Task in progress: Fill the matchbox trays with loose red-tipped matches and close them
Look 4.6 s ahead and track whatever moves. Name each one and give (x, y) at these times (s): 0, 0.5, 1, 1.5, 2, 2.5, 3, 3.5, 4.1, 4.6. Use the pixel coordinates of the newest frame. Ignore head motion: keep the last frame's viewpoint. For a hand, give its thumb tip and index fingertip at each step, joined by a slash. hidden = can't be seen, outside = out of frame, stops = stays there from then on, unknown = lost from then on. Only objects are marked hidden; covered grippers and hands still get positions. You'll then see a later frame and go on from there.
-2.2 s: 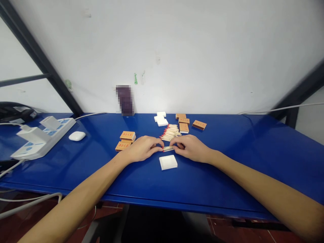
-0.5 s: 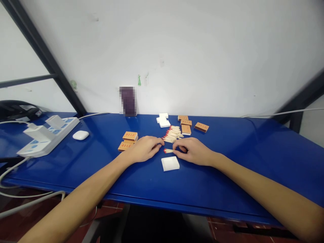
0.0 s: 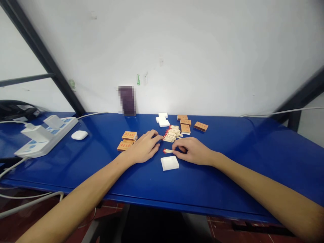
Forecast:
right hand: (174, 151)/(176, 153) (173, 152)/(176, 152) (175, 145)/(169, 143) stops

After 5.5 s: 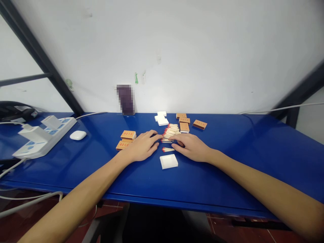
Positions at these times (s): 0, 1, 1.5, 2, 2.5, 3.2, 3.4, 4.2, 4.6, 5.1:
left hand: (159, 144)/(164, 138) (159, 143)/(160, 141) (159, 144)/(160, 142) (159, 144)/(163, 138) (159, 144)/(163, 139) (159, 144)/(163, 139) (159, 144)/(164, 139) (159, 144)/(163, 140) (159, 144)/(163, 140) (164, 147)/(164, 145)
right hand: (173, 145)/(167, 141) (175, 143)/(175, 144) (178, 144)/(173, 144) (175, 143)/(168, 140) (176, 144)/(168, 141) (176, 144)/(168, 141) (176, 144)/(167, 140) (175, 144)/(167, 141) (175, 144)/(167, 142) (171, 148)/(169, 144)

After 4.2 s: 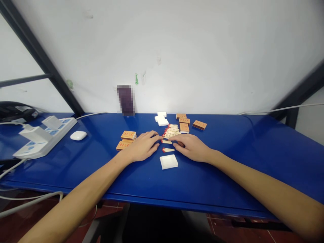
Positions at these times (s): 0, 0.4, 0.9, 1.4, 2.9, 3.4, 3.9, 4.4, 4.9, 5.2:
left hand: (159, 144)/(163, 140) (159, 144)/(164, 141) (164, 147)/(164, 146) (167, 153)/(163, 144) (168, 148)/(164, 149) stops
right hand: (175, 144)/(167, 141) (175, 144)/(167, 142) (171, 148)/(169, 144) (171, 147)/(170, 147) (172, 146)/(170, 148) (174, 145)/(172, 147) (173, 145)/(170, 148) (174, 142)/(173, 145) (172, 146)/(171, 148) (173, 147)/(169, 145)

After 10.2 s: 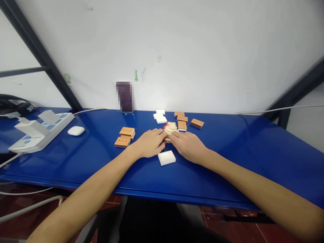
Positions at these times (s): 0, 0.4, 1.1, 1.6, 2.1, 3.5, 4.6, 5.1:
small bunch of red-tipped matches: (168, 139) (167, 138) (168, 146) (168, 150) (167, 150) stops
left hand: (165, 141)/(164, 141) (165, 140)/(164, 140) (167, 165)/(160, 152) (167, 158)/(164, 151) (170, 156)/(163, 150) (170, 156)/(165, 147) (168, 144)/(166, 145) (170, 142)/(169, 144)
right hand: (171, 140)/(172, 142) (171, 140)/(172, 142) (174, 148)/(172, 151) (178, 151)/(174, 153) (172, 150)/(175, 152) (170, 147)/(171, 150) (174, 146)/(176, 150) (175, 145)/(178, 149)

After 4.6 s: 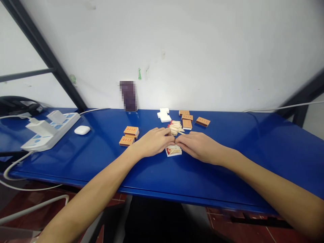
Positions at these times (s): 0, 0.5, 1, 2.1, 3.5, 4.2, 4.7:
left hand: (173, 143)/(171, 144) (175, 141)/(174, 143) (177, 141)/(173, 142) (174, 144)/(169, 146) (173, 147)/(171, 146) (175, 151)/(175, 151) (177, 152)/(175, 152)
right hand: (179, 145)/(181, 149) (180, 144)/(183, 149) (180, 142)/(181, 146) (181, 141)/(184, 144) (214, 169)/(202, 174) (182, 153)/(177, 148) (180, 150)/(179, 151)

